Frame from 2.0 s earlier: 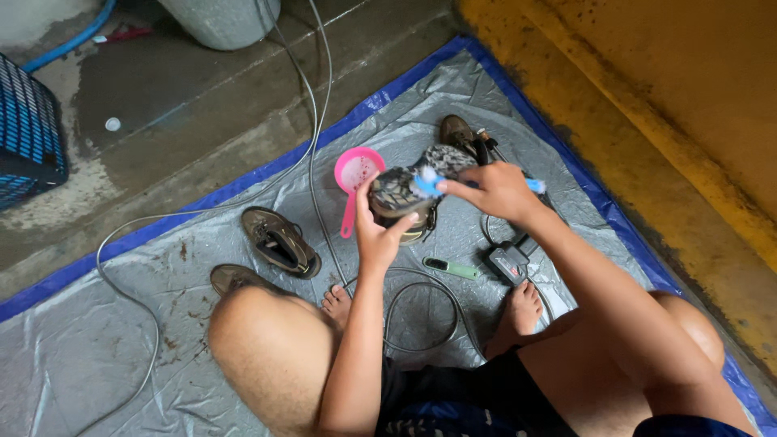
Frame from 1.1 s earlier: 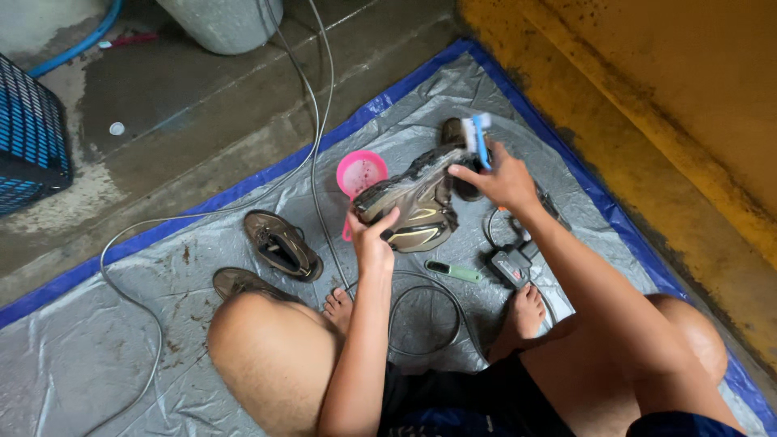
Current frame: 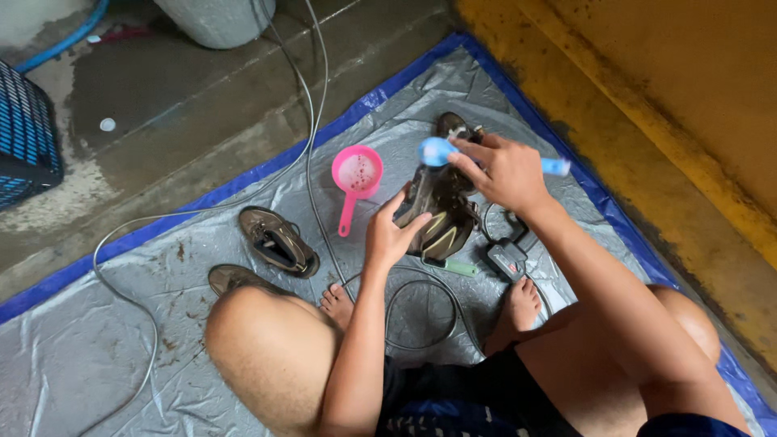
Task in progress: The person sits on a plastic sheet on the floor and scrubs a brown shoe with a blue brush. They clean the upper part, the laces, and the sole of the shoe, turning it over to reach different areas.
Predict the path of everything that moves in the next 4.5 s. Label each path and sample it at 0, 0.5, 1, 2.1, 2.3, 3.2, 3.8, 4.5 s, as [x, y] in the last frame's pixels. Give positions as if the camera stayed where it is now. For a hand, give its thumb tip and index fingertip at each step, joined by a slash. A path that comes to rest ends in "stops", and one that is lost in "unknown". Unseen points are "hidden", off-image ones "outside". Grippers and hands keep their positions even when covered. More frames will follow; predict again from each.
brown hiking shoe: [439, 200] [440, 188] [435, 196] [436, 188] [441, 183] [436, 187] stops
blue scrub brush: [492, 158] [474, 178] [499, 149] [513, 142] [480, 169] [511, 137] [487, 157] [504, 151]
left hand: [431, 215]/[411, 182] [431, 211]/[408, 189] [428, 215]/[409, 184] [427, 214]/[406, 182] [426, 213]/[406, 184] [426, 214]/[402, 184] [423, 209]/[401, 184] [418, 205]/[394, 184]
right hand: [452, 156]/[454, 147] [420, 195]/[448, 191] [446, 164]/[480, 160] [459, 145]/[491, 151] [431, 181]/[464, 179] [464, 135]/[499, 143] [440, 176]/[470, 169] [456, 159]/[489, 159]

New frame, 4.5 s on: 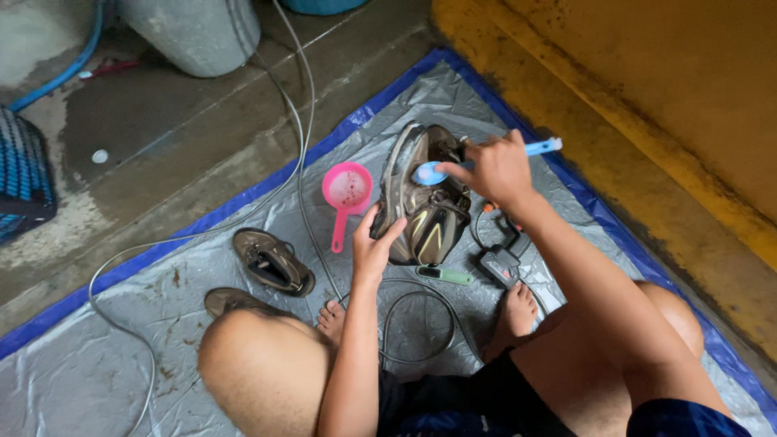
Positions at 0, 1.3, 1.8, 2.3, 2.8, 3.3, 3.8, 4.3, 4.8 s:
brown hiking shoe: [421, 197] [477, 214] [493, 216] [497, 221] [494, 220] [479, 223] [476, 218] [490, 224] [491, 210]
blue scrub brush: [486, 160] [547, 173] [544, 191] [575, 176] [565, 179] [566, 173] [573, 171] [553, 181] [593, 160]
left hand: [407, 216]/[382, 198] [458, 221]/[444, 203] [473, 221]/[464, 205] [476, 225]/[469, 210] [470, 227]/[466, 212] [456, 230]/[456, 218] [452, 228]/[456, 218] [465, 231]/[469, 221] [462, 221]/[475, 211]
right hand: [440, 171]/[472, 169] [496, 177]/[531, 184] [497, 196]/[527, 199] [525, 173]/[556, 183] [519, 176]/[546, 183] [517, 175]/[549, 182] [522, 165]/[553, 176] [504, 189]/[536, 190] [545, 153]/[576, 164]

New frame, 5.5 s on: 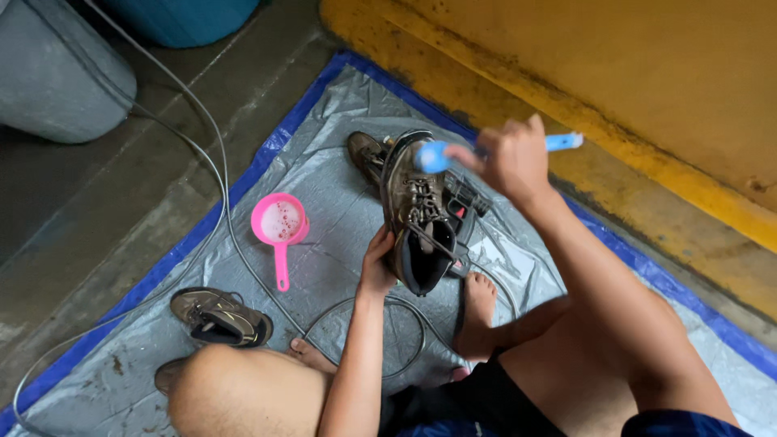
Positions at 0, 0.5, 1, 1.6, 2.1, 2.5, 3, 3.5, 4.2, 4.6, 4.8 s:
brown hiking shoe: [416, 212] [408, 210] [412, 216] [419, 214] [402, 215] [387, 210] [379, 215] [376, 217] [385, 211] [392, 213] [395, 218]
blue scrub brush: [498, 149] [485, 158] [470, 165] [473, 158] [476, 151] [478, 143] [446, 181] [459, 175] [448, 201] [442, 199] [463, 177]
left hand: [392, 231]/[398, 215] [386, 227]/[387, 212] [392, 229]/[392, 214] [395, 227]/[394, 210] [377, 237]/[393, 222] [371, 233]/[390, 216] [338, 260]/[360, 239] [325, 273]/[348, 250] [346, 225]/[368, 206] [409, 238]/[388, 219] [397, 234]/[377, 218]
right hand: [448, 156]/[484, 156] [438, 172]/[475, 170] [422, 182]/[459, 175] [421, 171]/[456, 169] [429, 161]/[466, 162] [431, 148]/[468, 152] [409, 194]/[438, 190] [416, 187]/[450, 184] [417, 219]/[437, 213] [412, 216]/[433, 207] [423, 187]/[454, 184]

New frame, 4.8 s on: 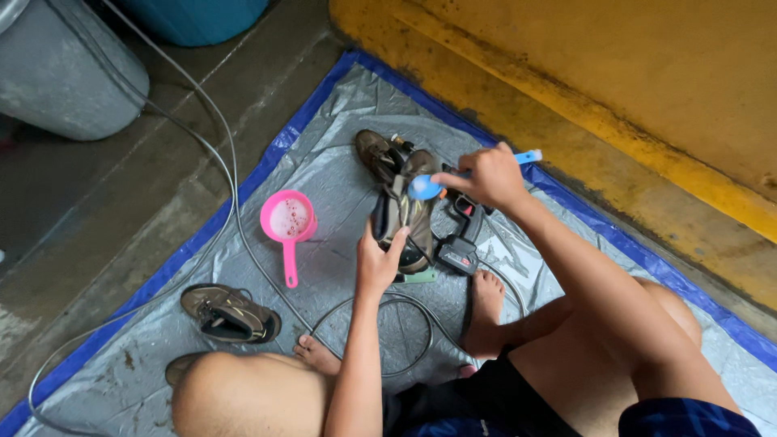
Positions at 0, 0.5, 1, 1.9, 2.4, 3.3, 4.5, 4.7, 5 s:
blue scrub brush: [474, 172] [471, 175] [459, 178] [462, 183] [452, 198] [461, 188] [485, 170] [466, 185] [440, 209]
left hand: [407, 230]/[387, 213] [389, 220]/[368, 202] [381, 216]/[360, 192] [375, 219]/[363, 199] [362, 217]/[351, 200] [372, 219]/[359, 199] [388, 224]/[379, 204] [374, 218]/[361, 199] [370, 219]/[360, 200]
right hand: [434, 182]/[464, 180] [434, 181]/[459, 183] [422, 183]/[453, 186] [427, 192]/[450, 192] [421, 214]/[444, 209] [424, 209]/[453, 200] [440, 173]/[475, 180] [429, 193]/[457, 198] [412, 219]/[438, 218]

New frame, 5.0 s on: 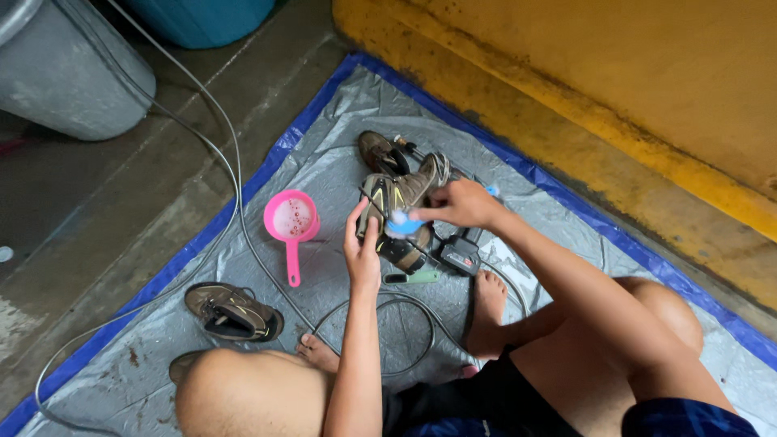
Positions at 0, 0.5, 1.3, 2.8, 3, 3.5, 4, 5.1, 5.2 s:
brown hiking shoe: [399, 209] [407, 220] [392, 207] [382, 181] [382, 183] [389, 184] stops
blue scrub brush: [442, 208] [447, 187] [437, 185] [463, 172] [472, 163] [463, 182] [466, 192] [463, 171] [452, 192]
left hand: [372, 217]/[362, 199] [394, 221]/[376, 192] [388, 223]/[352, 208] [410, 237]/[360, 204] [408, 237]/[360, 205] [412, 238]/[365, 205] stops
right hand: [414, 218]/[440, 217] [411, 187]/[443, 192] [418, 205]/[423, 210] [429, 186]/[437, 184] [431, 177]/[438, 171] [444, 193]/[423, 197] [451, 205]/[426, 210] [450, 182]/[417, 172] [437, 202]/[402, 202]

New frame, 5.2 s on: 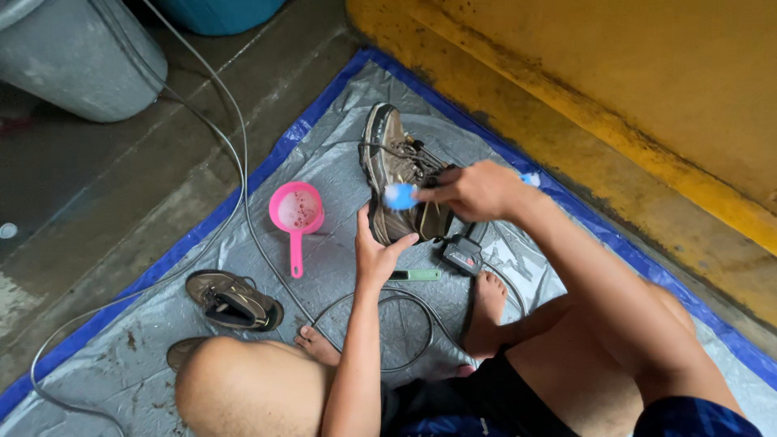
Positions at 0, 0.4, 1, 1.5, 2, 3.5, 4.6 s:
brown hiking shoe: [401, 178] [413, 187] [423, 193] [422, 191] [417, 194] [410, 188] [400, 195]
blue scrub brush: [461, 188] [464, 167] [457, 190] [464, 176] [464, 178] [476, 197] [427, 183]
left hand: [420, 236]/[377, 200] [425, 242]/[384, 204] [430, 249]/[393, 208] [426, 242]/[389, 203] [423, 244]/[382, 206] [407, 242]/[376, 205] [402, 243]/[365, 202]
right hand: [446, 198]/[411, 196] [449, 177]/[422, 172] [443, 208]/[423, 213] [445, 191]/[424, 188] [449, 192]/[427, 192] [451, 219]/[433, 215] [410, 210]/[419, 170]

